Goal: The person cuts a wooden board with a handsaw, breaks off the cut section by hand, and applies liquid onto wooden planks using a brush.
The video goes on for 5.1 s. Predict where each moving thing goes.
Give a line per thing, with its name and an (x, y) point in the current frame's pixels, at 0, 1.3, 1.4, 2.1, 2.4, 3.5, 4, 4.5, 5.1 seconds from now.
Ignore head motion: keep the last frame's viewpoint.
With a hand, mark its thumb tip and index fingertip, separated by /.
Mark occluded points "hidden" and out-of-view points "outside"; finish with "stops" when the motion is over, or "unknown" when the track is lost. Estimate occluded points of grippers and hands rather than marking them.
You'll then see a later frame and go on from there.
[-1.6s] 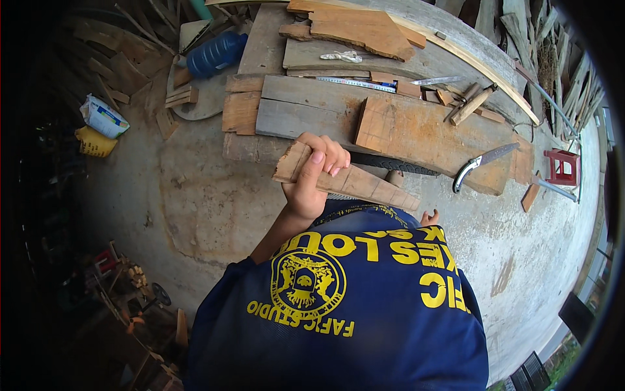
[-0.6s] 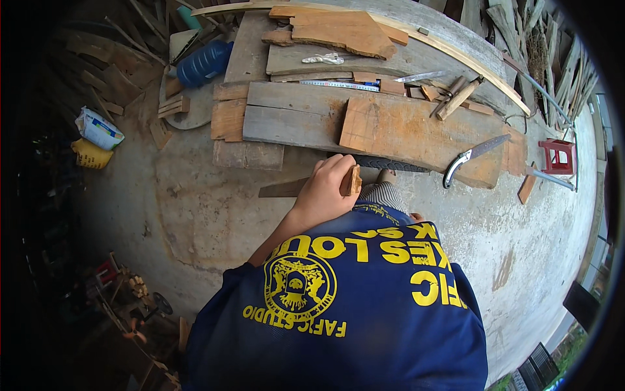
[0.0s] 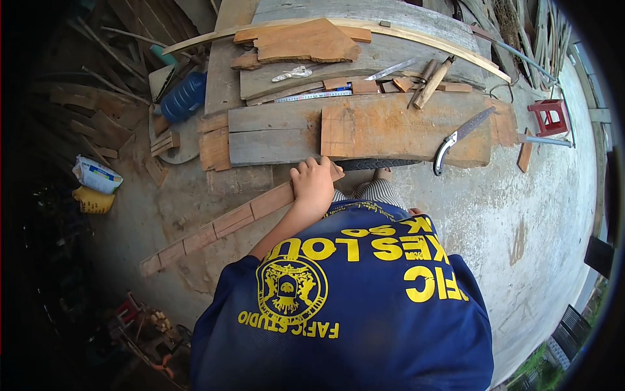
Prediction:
long wooden strip with pencil marks: (244, 215) (302, 135) (301, 134) (287, 123) (287, 123) (287, 123) (287, 123) hidden hidden
left hand: (320, 177)/(317, 167) (373, 160)/(381, 143) (371, 160)/(377, 140) (189, 294)/(134, 188) unknown
right hand: (407, 210)/(407, 210) (409, 221)/(408, 223) (408, 221)/(408, 223) (416, 202)/(416, 204) (418, 197)/(419, 197) (315, 162)/(316, 157) (261, 177)/(263, 173) (195, 179)/(198, 175) (154, 197)/(156, 194)

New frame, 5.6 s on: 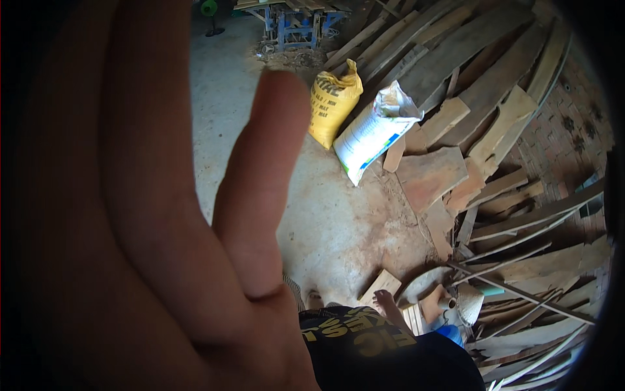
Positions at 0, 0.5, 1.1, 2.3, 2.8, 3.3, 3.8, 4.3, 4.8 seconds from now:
cut-open white plastic jug: hidden outside outside outside outside outside outside (255, 1) (248, 3)
right hand: (374, 292)/(374, 293) (337, 251)/(340, 250) (307, 132)/(309, 137) (279, 51)/(279, 54) (259, 66)/(260, 69) (267, 36)/(265, 39) (251, 10)/(249, 14) (253, 8)/(253, 11) (254, 0)/(255, 2)

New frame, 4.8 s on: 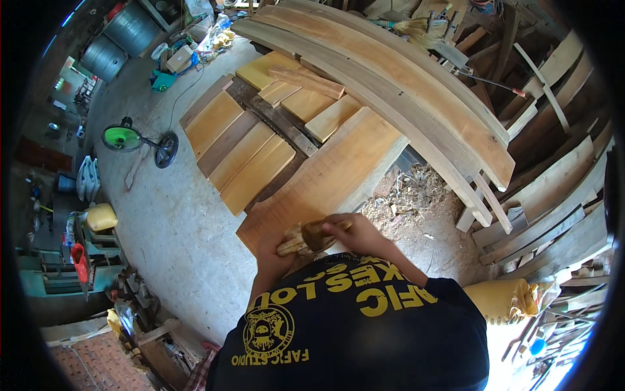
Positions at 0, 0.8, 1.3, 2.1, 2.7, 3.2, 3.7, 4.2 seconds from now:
cut-open white plastic jug: (305, 240) (287, 250) (289, 253) (285, 263) (276, 271) (257, 280) (251, 283) (249, 289)
wooden-handled paintbrush: (322, 233) (344, 184) (326, 179) (328, 164) (285, 191) (258, 205) (247, 214) (240, 226)
left hand: (296, 247)/(289, 244) (261, 254)/(257, 263) (269, 258)/(263, 267) (262, 270)/(256, 282) (258, 272)/(251, 284) (247, 282)/(237, 289) (245, 286)/(235, 292) (242, 291)/(233, 299)
right hand: (327, 228)/(326, 224) (353, 163)/(350, 177) (324, 162)/(326, 168) (319, 160)/(321, 162) (275, 202)/(278, 201) (258, 201)/(268, 206) (246, 202)/(257, 209) (241, 207)/(250, 216)

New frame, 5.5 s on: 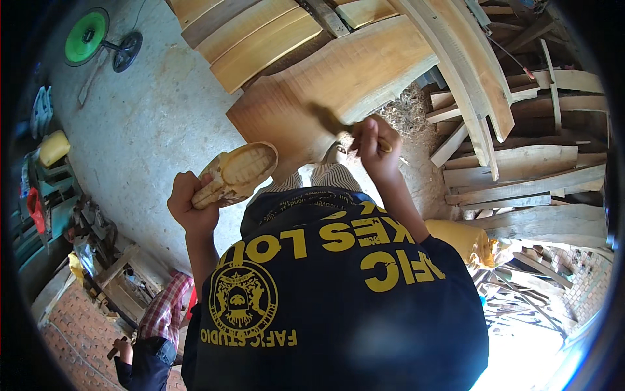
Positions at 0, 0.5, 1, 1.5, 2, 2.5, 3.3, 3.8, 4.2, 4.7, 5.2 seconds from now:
cut-open white plastic jug: hidden (261, 147) (301, 139) (304, 139) (302, 132) (302, 121) (293, 130) (294, 126) (290, 125) (291, 125) (296, 125)
wooden-handled paintbrush: (342, 126) (357, 136) (340, 138) (332, 139) (334, 129) (385, 88) (346, 84) (403, 31) (421, 37) (409, 29) (458, 39)
right hand: (365, 119)/(357, 135) (413, 140)/(390, 150) (343, 140)/(342, 142) (328, 143)/(328, 145) (340, 111)/(330, 128) (441, 74)/(419, 86) (336, 79)/(337, 80) (391, 32)/(387, 25) (454, 26)/(439, 31) (438, 17)/(426, 24) (455, 28)/(461, 35)

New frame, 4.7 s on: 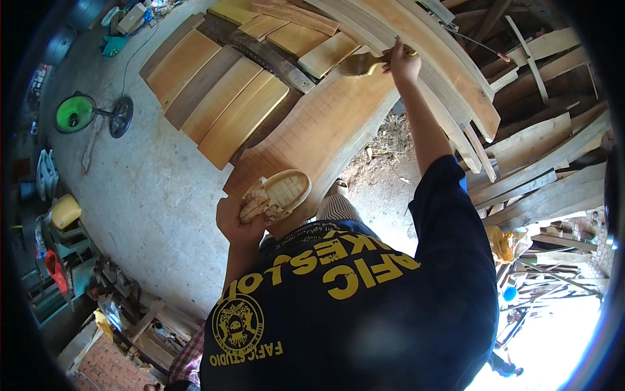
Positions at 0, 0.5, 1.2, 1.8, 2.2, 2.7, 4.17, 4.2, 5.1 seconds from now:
cut-open white plastic jug: (277, 195) (281, 195) (278, 208) (298, 288) (277, 314) (192, 272) (135, 97) (135, 94) (160, 57)
wooden-handled paintbrush: (372, 62) (422, 55) (335, 209) (313, 300) (293, 319) (210, 286) (260, 84) (266, 81) (217, 149)
left hand: (254, 207)/(245, 212) (259, 201)/(253, 210) (270, 205)/(257, 218) (297, 286)/(287, 284) (275, 313)/(264, 312) (193, 285)/(185, 274) (125, 92)/(120, 89) (127, 86)/(122, 83) (145, 49)/(145, 45)
right hand: (397, 40)/(387, 51) (417, 45)/(425, 50) (392, 229)/(368, 208) (314, 318)/(318, 301) (287, 324)/(291, 316) (205, 288)/(212, 280) (280, 94)/(269, 99) (285, 90)/(277, 94) (240, 142)/(232, 152)

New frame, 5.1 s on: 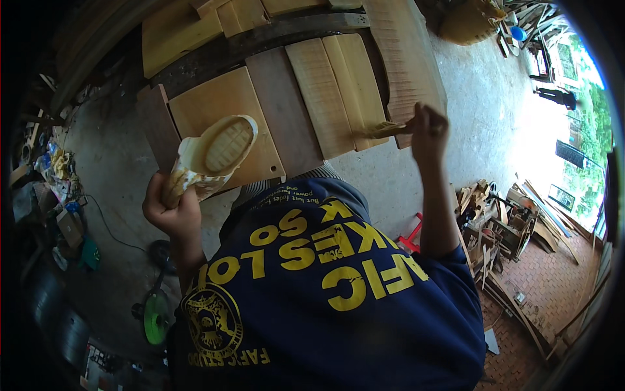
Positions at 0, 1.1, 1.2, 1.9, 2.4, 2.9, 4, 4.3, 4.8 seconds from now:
cut-open white plastic jug: (215, 156) (218, 152) (217, 152) (217, 146) (219, 145) (218, 147) (140, 206) (144, 217) (134, 230)
wooden-handled paintbrush: (394, 129) (383, 117) (386, 132) (366, 67) (389, 103) (347, 39) (274, 116) (258, 147) (211, 158)
left hand: (181, 181)/(174, 180) (185, 168)/(178, 175) (183, 166)/(177, 175) (181, 156)/(174, 169) (184, 164)/(174, 172) (184, 169)/(176, 168) (122, 236)/(122, 234) (130, 230)/(129, 237) (122, 243)/(125, 249)
right hand: (414, 104)/(408, 118) (397, 109)/(395, 122) (406, 124)/(402, 138) (379, 55)/(373, 65) (393, 85)/(392, 91) (362, 30)/(360, 39) (289, 108)/(294, 124) (269, 139)/(275, 150) (219, 148)/(229, 161)

